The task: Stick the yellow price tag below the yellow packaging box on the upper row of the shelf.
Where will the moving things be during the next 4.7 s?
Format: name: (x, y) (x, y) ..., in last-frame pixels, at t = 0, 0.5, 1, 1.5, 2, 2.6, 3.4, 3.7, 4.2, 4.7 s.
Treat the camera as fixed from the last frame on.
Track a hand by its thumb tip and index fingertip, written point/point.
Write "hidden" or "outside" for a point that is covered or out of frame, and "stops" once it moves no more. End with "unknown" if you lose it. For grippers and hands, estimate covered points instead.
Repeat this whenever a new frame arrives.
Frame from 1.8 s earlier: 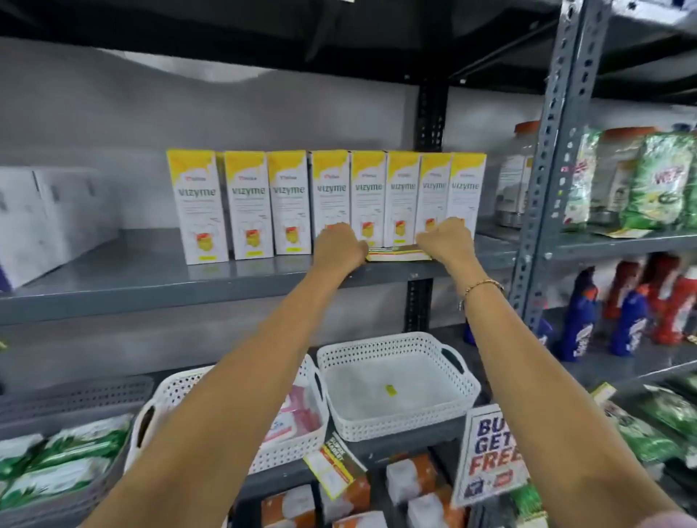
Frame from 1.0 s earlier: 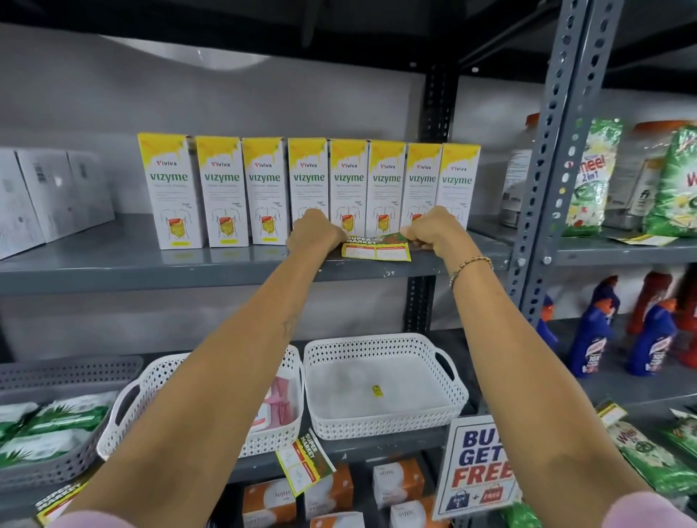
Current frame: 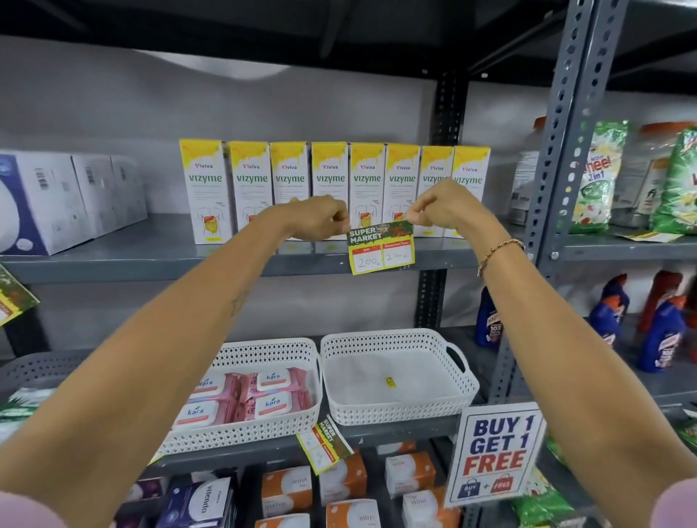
yellow price tag marked 200/100: (381, 247) (374, 272) (367, 286) (368, 281) stops
left hand: (350, 225)/(339, 233) (342, 241)/(338, 241) (340, 256)/(331, 260) (340, 253)/(330, 256) (341, 244)/(331, 242) (340, 244)/(330, 243) (340, 244)/(331, 242) (341, 244)/(331, 243) (343, 250)/(333, 246) (362, 254)/(350, 238)
right hand: (412, 218)/(410, 215) (406, 244)/(406, 240) (401, 261)/(403, 260) (403, 258)/(408, 257) (405, 247)/(411, 246) (406, 251)/(409, 250) (401, 250)/(410, 247) (404, 251)/(412, 248) (402, 248)/(412, 248) (384, 251)/(398, 242)

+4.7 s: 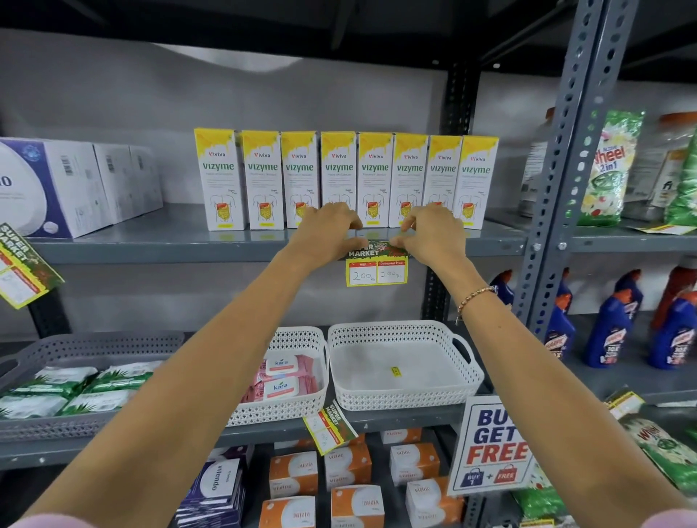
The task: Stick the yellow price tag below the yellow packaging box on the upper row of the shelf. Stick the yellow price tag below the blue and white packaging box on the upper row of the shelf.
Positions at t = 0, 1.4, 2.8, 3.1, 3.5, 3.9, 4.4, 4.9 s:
left hand: (368, 240)/(357, 225) (337, 243)/(354, 236) (342, 243)/(356, 235) (324, 234)/(324, 229) (206, 219)/(206, 217) (54, 228)/(54, 225) (25, 237)/(33, 230) (16, 234)/(18, 232)
right hand: (389, 239)/(404, 229) (408, 244)/(398, 236) (410, 242)/(403, 234) (379, 215)/(378, 217) (226, 225)/(229, 228) (42, 249)/(57, 256) (42, 273)/(71, 270) (45, 270)/(57, 275)

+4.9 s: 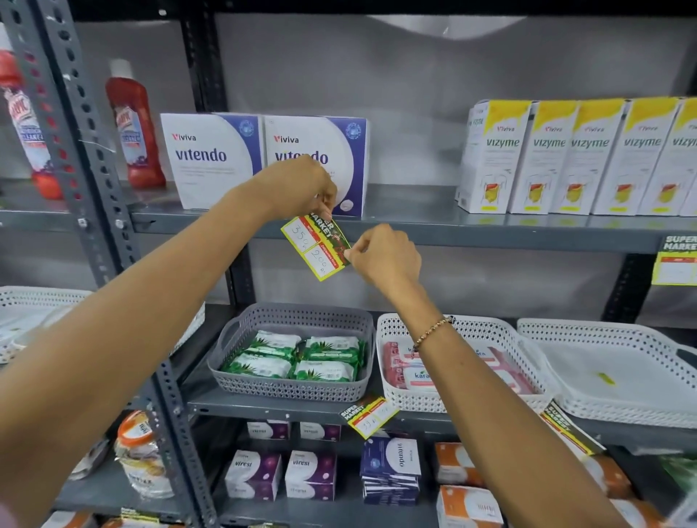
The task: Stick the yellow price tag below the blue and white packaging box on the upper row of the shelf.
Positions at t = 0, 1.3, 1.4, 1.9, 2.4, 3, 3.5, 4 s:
yellow price tag marked 350/200: (319, 244) (289, 247) (287, 243) (286, 245) (291, 242) (286, 243) (281, 248) (284, 242)
left hand: (331, 211)/(328, 209) (268, 217)/(268, 213) (263, 213)/(266, 212) (262, 208)/(259, 206) (264, 210)/(262, 208) (254, 213)/(249, 209) (250, 217)/(242, 212) (253, 216)/(243, 213)
right hand: (352, 247)/(355, 253) (313, 223)/(316, 219) (313, 221)/(312, 212) (313, 216)/(320, 217) (325, 218)/(330, 233) (314, 220)/(321, 225) (303, 223)/(315, 226) (303, 219)/(316, 213)

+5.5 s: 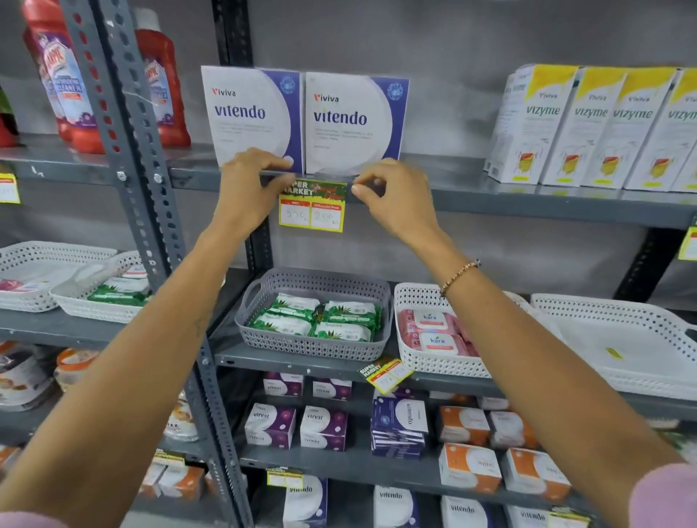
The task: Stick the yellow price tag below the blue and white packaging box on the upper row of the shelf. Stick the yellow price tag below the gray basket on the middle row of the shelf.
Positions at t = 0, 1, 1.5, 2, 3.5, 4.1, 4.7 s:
yellow price tag marked 99/50: (387, 373) (385, 375) (374, 382) (368, 379) (308, 378) stops
left hand: (288, 175)/(288, 165) (363, 365)/(348, 377) (345, 364)/(338, 367) (337, 358)/(338, 364) (286, 364)/(286, 362) (286, 363)/(281, 364) (289, 366)/(280, 365)
right hand: (356, 187)/(355, 187) (403, 360)/(395, 362) (384, 352)/(383, 350) (386, 354)/(387, 358) (335, 368)/(332, 367) (330, 368)/(339, 370) (331, 368)/(340, 371)

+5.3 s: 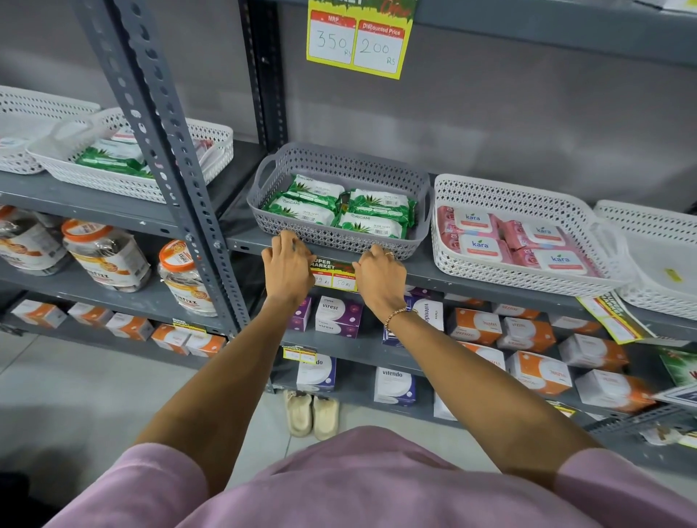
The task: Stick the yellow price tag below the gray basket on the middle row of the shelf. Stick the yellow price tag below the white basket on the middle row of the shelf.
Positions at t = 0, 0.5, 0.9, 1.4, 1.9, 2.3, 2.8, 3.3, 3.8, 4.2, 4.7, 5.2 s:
left hand: (310, 259)/(297, 248) (310, 255)/(296, 251) (310, 253)/(296, 252) (322, 258)/(319, 254) (317, 258)/(317, 251) (323, 264)/(321, 252) (297, 265)/(315, 252) (303, 260)/(315, 252) (417, 273)/(407, 272) (597, 275)/(589, 273) (655, 294)/(650, 296) (640, 288)/(638, 294)
right hand: (359, 267)/(368, 269) (356, 275)/(369, 274) (360, 263)/(368, 259) (357, 265)/(364, 264) (350, 264)/(351, 261) (342, 262)/(350, 258) (368, 271)/(363, 267) (371, 269)/(361, 261) (438, 281)/(429, 277) (624, 303)/(621, 300) (665, 327)/(673, 344) (653, 334)/(675, 348)

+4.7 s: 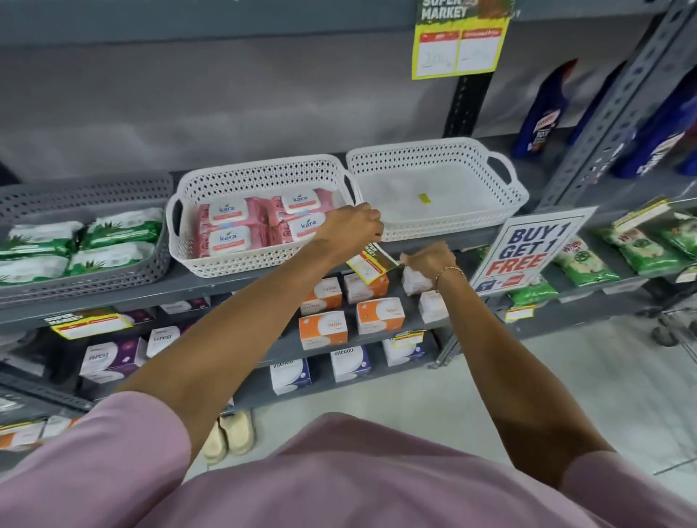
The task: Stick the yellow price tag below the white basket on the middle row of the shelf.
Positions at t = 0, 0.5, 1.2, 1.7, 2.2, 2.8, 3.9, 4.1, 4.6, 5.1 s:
yellow price tag with green header: (370, 261) (370, 261) (383, 271) (335, 291) (295, 294) (287, 296) (286, 289) stops
left hand: (371, 232)/(373, 234) (366, 230)/(371, 234) (359, 244)/(370, 243) (310, 271)/(313, 269) (256, 284)/(263, 275) (249, 286)/(246, 280) (256, 283)/(247, 279) stops
right hand: (400, 254)/(412, 265) (395, 263)/(404, 271) (403, 251)/(417, 259) (363, 268)/(361, 274) (328, 272)/(321, 279) (308, 272)/(311, 276) stops

